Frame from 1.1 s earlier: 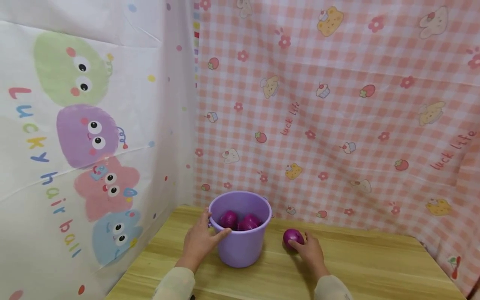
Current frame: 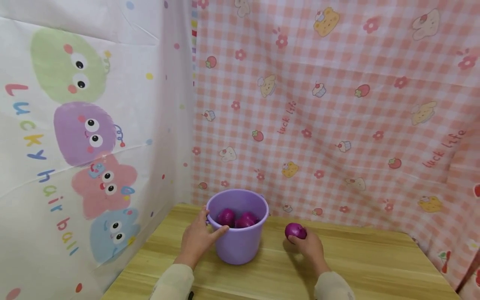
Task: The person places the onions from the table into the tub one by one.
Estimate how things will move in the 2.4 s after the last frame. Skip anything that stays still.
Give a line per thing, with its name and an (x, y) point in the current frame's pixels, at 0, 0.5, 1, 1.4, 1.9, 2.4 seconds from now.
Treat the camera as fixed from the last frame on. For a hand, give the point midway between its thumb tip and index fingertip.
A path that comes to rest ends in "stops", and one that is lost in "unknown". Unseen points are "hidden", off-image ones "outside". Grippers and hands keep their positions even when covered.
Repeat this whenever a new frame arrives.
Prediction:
purple onion: (295, 232) (297, 217) (288, 203) (279, 197) (262, 192) (238, 205)
right hand: (293, 228) (293, 213) (285, 200) (276, 193) (259, 188) unknown

